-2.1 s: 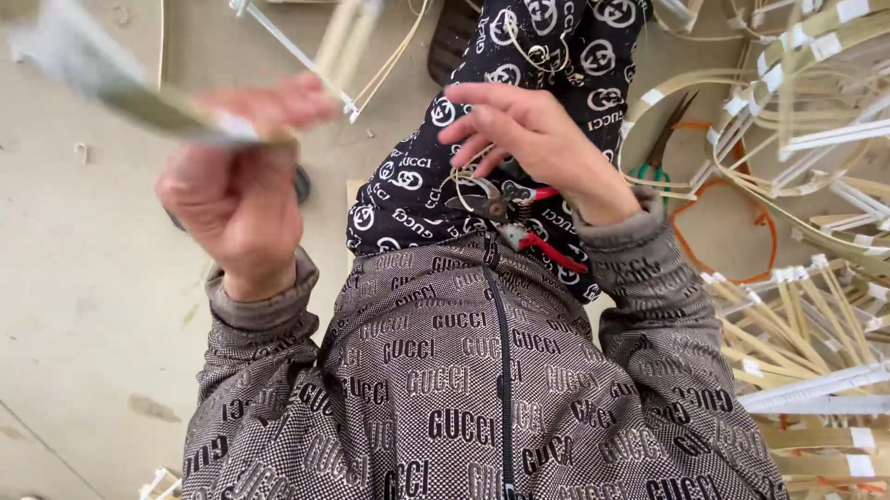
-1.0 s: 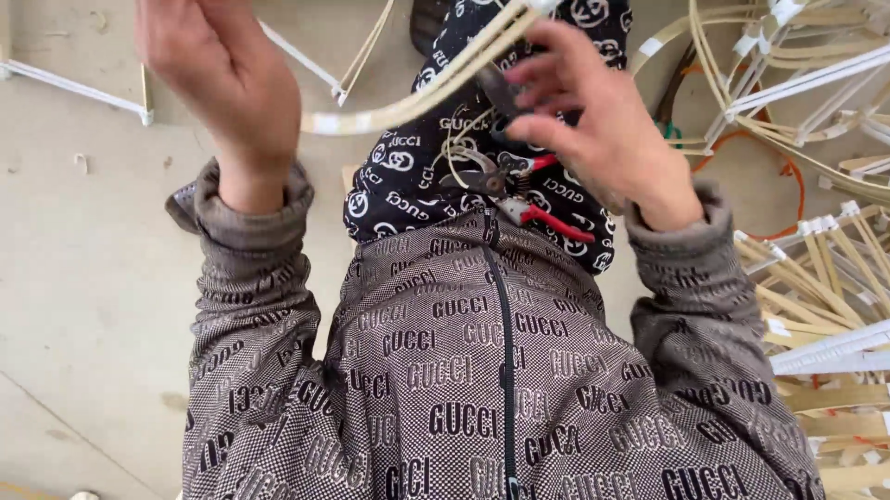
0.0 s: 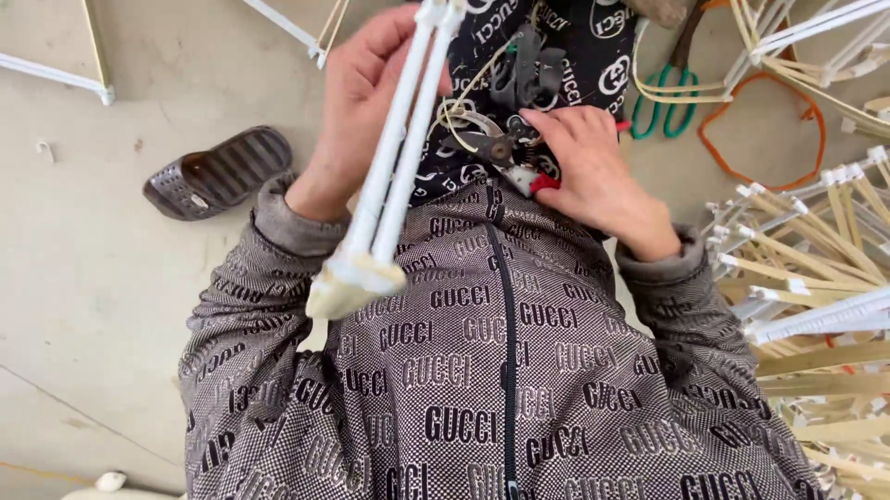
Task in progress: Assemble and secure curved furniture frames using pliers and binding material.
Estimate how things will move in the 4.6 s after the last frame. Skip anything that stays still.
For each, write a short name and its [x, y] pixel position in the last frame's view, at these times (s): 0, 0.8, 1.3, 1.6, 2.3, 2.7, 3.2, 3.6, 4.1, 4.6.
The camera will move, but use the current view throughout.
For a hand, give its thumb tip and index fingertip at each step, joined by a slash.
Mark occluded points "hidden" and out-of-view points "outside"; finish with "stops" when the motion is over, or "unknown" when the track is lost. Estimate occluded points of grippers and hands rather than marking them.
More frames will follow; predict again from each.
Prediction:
curved bamboo frame with white crossbars: [396, 160] [471, 264] [449, 253] [452, 255] [474, 250] [479, 250] [472, 175] [510, 137] [445, 243] [458, 253]
red-handled pruning shears: [517, 160] [544, 127] [652, 121] [564, 126] [555, 134] [557, 144] [607, 88] [587, 81] [560, 113] [569, 125]
left hand: [425, 55]/[442, 17] [471, 109]/[492, 87] [476, 107]/[504, 83] [474, 109]/[501, 89] [483, 116]/[511, 81] [491, 129]/[520, 108] [406, 69]/[434, 46] [427, 254]/[463, 172] [473, 102]/[498, 76] [469, 114]/[492, 86]
right hand: [544, 191]/[531, 110] [600, 128]/[598, 59] [569, 138]/[564, 101] [566, 136]/[566, 92] [538, 164]/[555, 86] [533, 156]/[549, 96] [553, 89]/[572, 86] [519, 88]/[526, 58] [511, 141]/[522, 97] [548, 144]/[566, 84]

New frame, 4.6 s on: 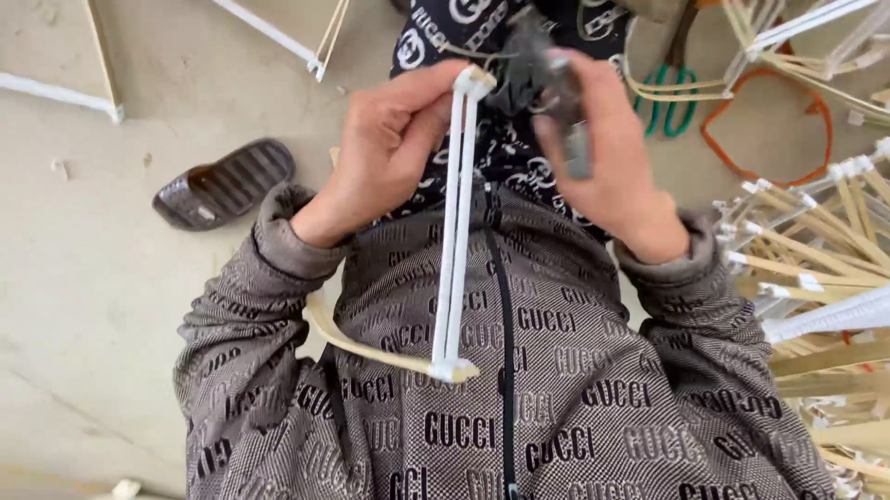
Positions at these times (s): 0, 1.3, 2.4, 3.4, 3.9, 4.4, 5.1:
curved bamboo frame with white crossbars: [453, 243] [447, 223] [458, 161] hidden hidden hidden hidden
red-handled pruning shears: [560, 104] [517, 124] [510, 150] [498, 153] stops
curved bamboo frame with white crossbars: hidden hidden hidden hidden hidden [465, 110] [486, 100]
left hand: [457, 98]/[480, 67] [453, 105]/[477, 79] [312, 10]/[308, 2] [343, 6]/outside unknown
right hand: [541, 127]/[556, 62] [513, 146]/[520, 79] [540, 181]/[552, 74] outside outside outside outside

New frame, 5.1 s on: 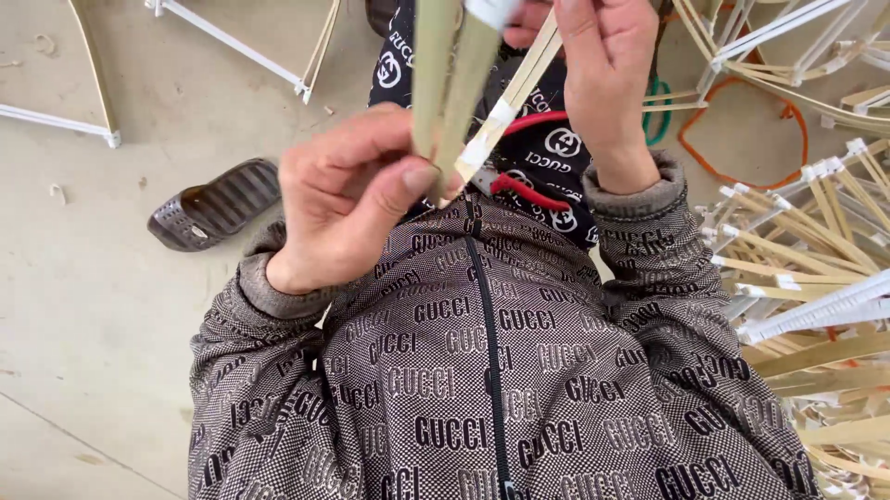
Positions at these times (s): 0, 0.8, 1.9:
red-handled pruning shears: [498, 160] [478, 153] [521, 153]
curved bamboo frame with white crossbars: [466, 111] [299, 140] [449, 275]
left hand: [429, 174]/[448, 149] [321, 8]/[338, 18] [464, 139]/[486, 114]
right hand: outside [513, 209]/[496, 134] [515, 174]/[514, 132]

